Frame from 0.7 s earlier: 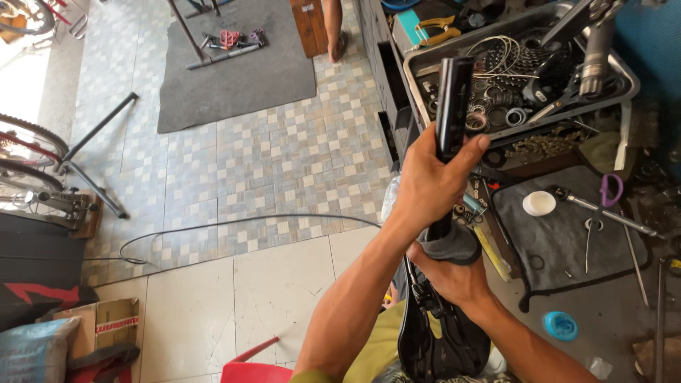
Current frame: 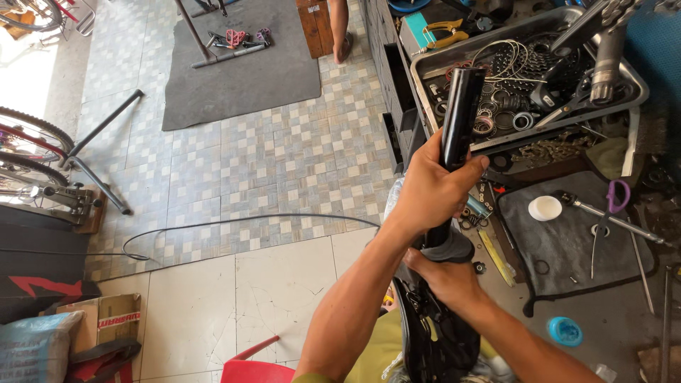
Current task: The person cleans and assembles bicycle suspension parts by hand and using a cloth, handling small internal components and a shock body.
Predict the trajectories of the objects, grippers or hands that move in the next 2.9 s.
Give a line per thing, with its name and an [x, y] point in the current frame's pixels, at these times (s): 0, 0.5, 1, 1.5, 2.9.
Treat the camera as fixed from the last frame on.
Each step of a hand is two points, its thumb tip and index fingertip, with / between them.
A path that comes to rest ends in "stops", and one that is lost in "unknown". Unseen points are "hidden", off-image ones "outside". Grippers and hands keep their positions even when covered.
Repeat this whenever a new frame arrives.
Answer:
grey cleaning cloth: [451, 249] [455, 249] [453, 253] [456, 248] [416, 280]
left hand: [485, 158]/[464, 154] [480, 163]/[457, 162] [472, 164]/[453, 162] [479, 162]/[459, 163] [488, 169]/[463, 168]
right hand: [415, 249]/[418, 240] [413, 248]/[414, 236] [408, 248]/[412, 237] [415, 248]/[417, 236] [428, 271]/[410, 241]

